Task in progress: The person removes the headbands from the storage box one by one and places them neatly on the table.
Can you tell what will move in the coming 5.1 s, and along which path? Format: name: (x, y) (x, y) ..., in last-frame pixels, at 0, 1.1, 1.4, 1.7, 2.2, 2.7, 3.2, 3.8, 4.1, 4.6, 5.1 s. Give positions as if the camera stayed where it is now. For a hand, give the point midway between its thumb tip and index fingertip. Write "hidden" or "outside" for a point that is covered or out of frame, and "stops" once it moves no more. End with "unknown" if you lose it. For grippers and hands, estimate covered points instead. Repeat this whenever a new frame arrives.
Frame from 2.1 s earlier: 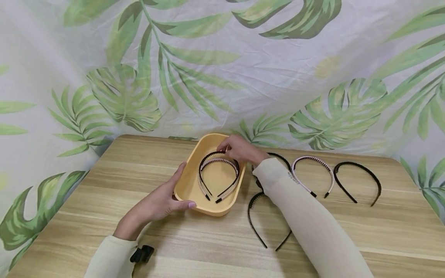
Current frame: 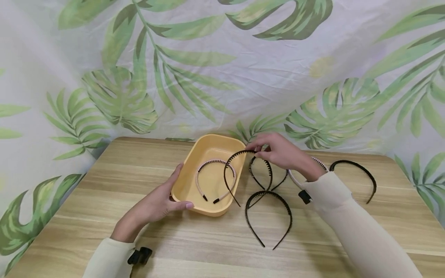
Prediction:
black toothed headband: (248, 176) (300, 210) (309, 217) (316, 221) (319, 224) stops
right hand: (242, 151) (286, 183) (294, 188) (301, 192) (305, 195) (305, 197) (303, 198) (304, 194) (303, 191) (294, 188) (279, 182)

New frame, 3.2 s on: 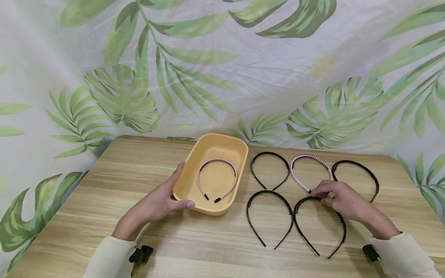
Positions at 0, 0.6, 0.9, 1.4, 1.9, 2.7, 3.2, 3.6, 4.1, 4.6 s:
right hand: (305, 198) (306, 194) (305, 191) (296, 187) (280, 181) (259, 175) (242, 171) (228, 167) (218, 166) (212, 162)

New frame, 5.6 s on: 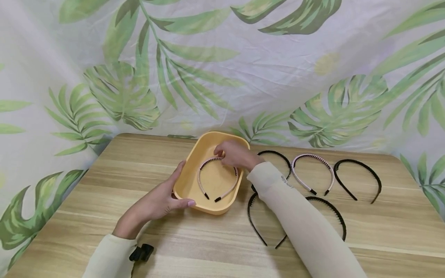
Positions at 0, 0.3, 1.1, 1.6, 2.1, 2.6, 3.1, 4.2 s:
pink headband with black tips: (218, 178) (217, 178) (212, 177) (214, 178) (215, 176) (215, 174) (217, 170) (239, 175)
right hand: (211, 157) (211, 158) (211, 157) (210, 157) (209, 154) (208, 151) (212, 147) (232, 149)

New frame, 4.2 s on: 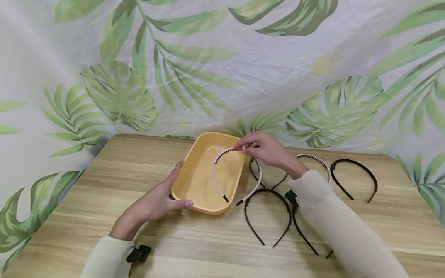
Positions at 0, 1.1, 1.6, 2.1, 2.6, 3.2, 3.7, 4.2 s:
pink headband with black tips: (237, 175) (289, 195) (310, 202) (331, 208) (349, 216) (368, 228) (372, 232) (372, 233)
right hand: (230, 149) (275, 166) (293, 173) (313, 178) (328, 184) (346, 196) (348, 202) (346, 202)

